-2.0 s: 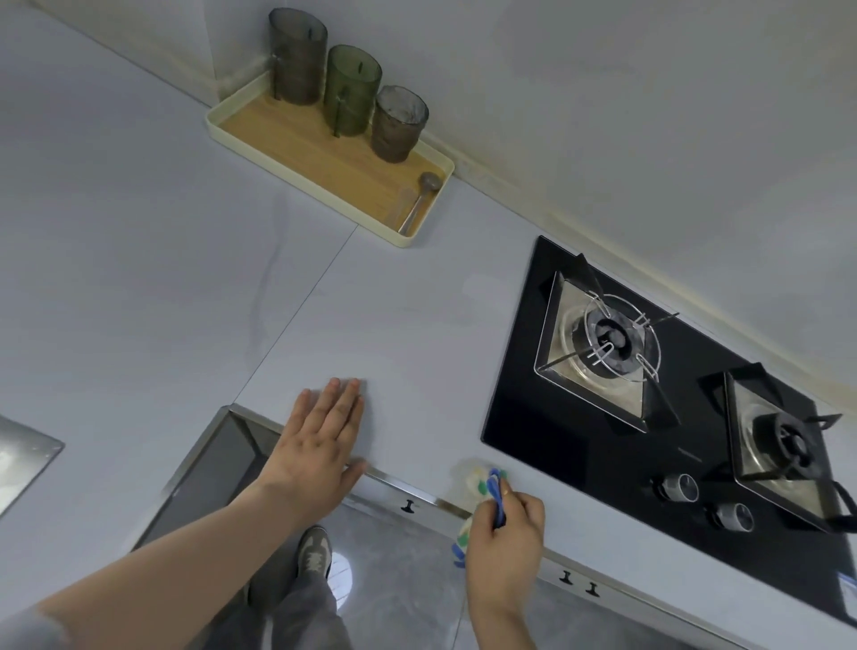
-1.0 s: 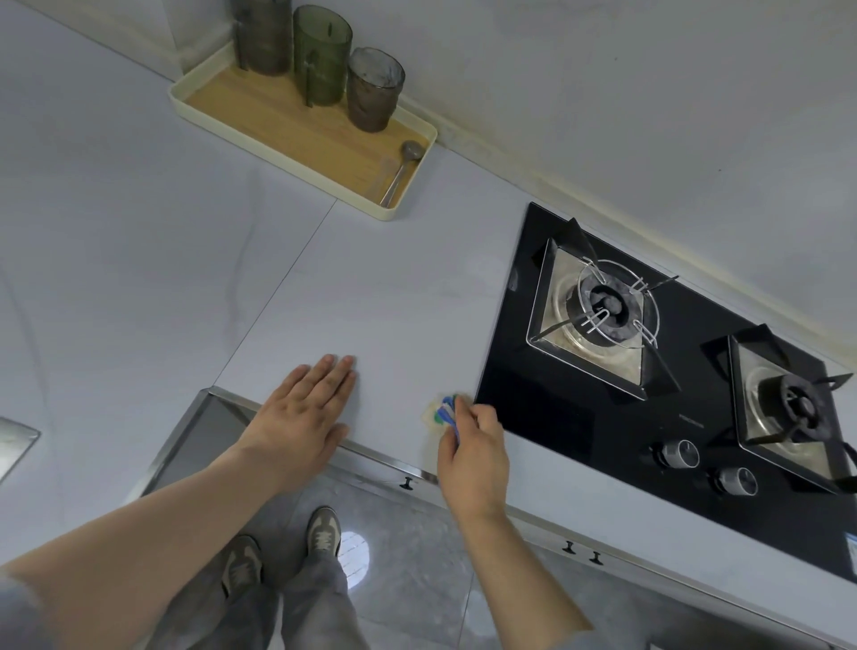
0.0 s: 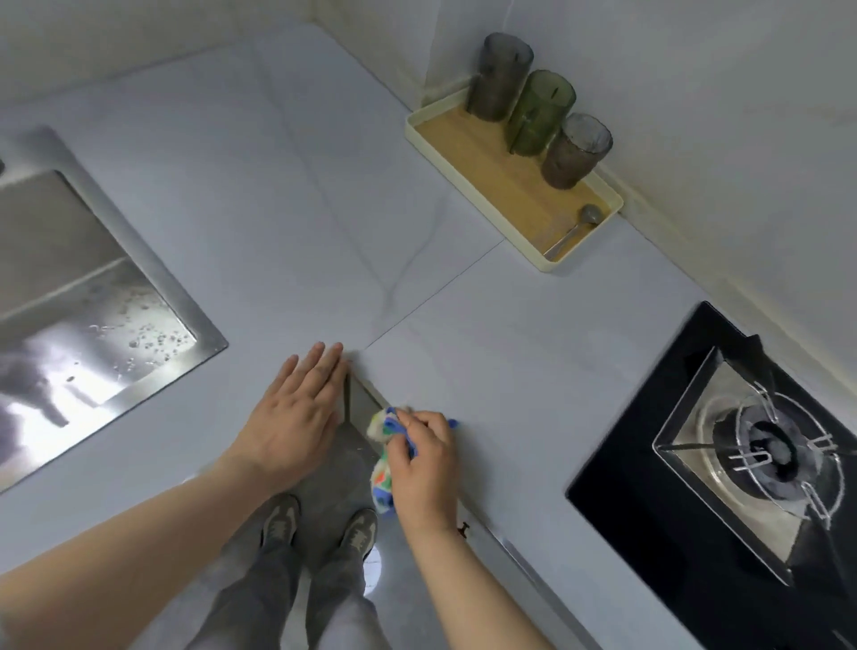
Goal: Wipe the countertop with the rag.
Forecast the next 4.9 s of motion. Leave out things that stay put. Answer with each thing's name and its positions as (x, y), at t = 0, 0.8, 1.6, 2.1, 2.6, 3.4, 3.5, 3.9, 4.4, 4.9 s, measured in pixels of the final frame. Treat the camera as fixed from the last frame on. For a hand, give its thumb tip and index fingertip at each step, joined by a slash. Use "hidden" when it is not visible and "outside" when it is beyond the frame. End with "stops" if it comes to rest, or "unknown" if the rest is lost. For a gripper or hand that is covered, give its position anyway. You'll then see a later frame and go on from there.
polka-dot rag with blue trim: (388, 445) (271, 383) outside outside outside outside outside outside outside outside
left hand: (332, 407)/(335, 364) (188, 451)/(169, 400) outside outside outside outside outside outside outside outside
right hand: (403, 433)/(391, 410) (281, 373)/(262, 354) outside outside outside outside outside outside outside outside

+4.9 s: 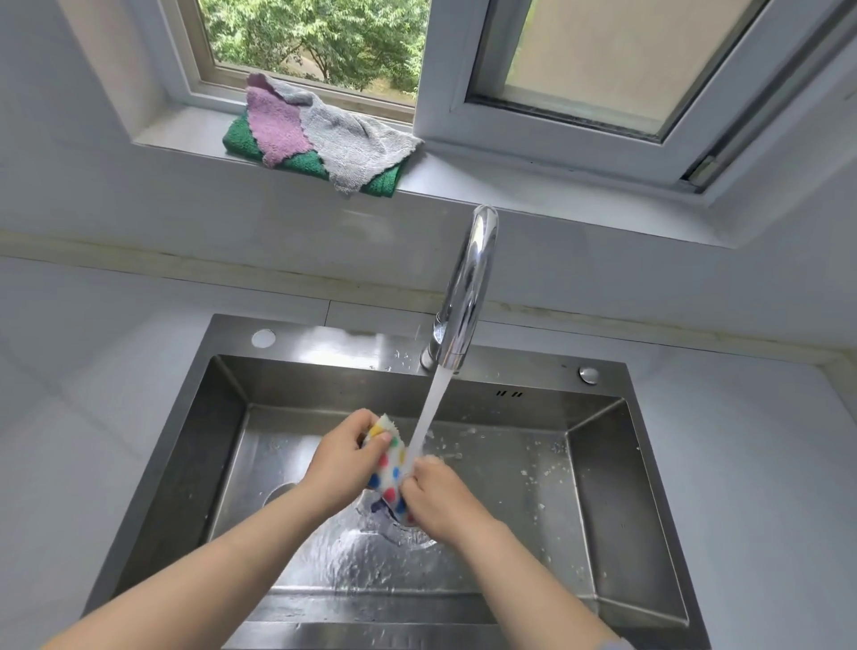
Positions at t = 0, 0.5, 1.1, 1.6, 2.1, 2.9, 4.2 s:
polka-dot rag with blue trim: (390, 469) (411, 479) (402, 452) (406, 471) (408, 483) (374, 472) (414, 473)
left hand: (384, 431)/(380, 441) (402, 437)/(402, 444) (392, 413)/(386, 425) (388, 458)/(401, 451) (392, 415)/(383, 438) (388, 450)/(385, 448) (379, 484)/(364, 481)
right hand: (404, 475)/(400, 493) (418, 491)/(423, 476) (435, 470)/(444, 448) (377, 512)/(394, 465) (426, 462)/(413, 466) (449, 404)/(444, 404) (433, 466)/(444, 460)

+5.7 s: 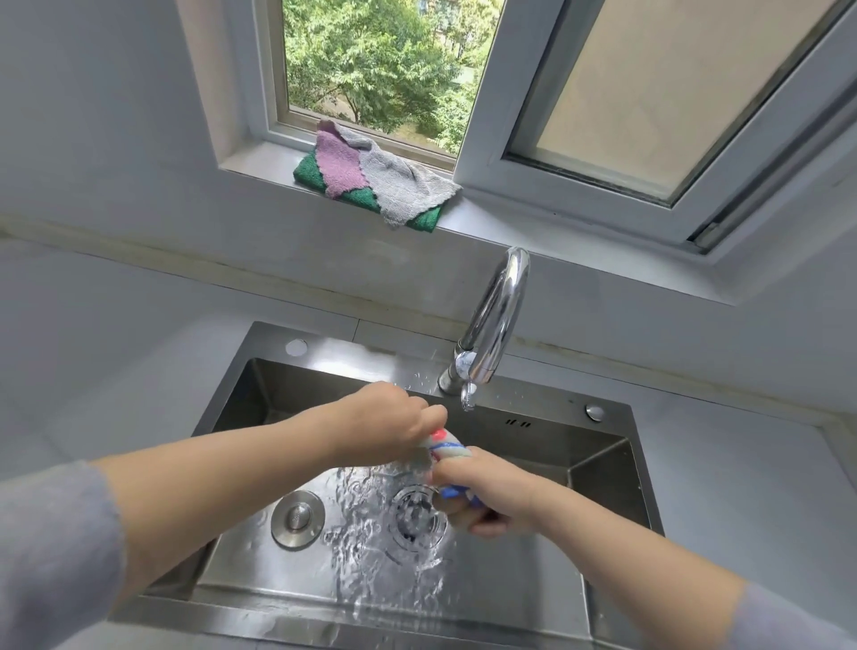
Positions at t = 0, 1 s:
polka-dot rag with blue trim: (449, 458) (388, 185)
left hand: (383, 451)/(413, 424) (367, 146)/(352, 172)
right hand: (429, 486)/(453, 475) (387, 184)/(417, 186)

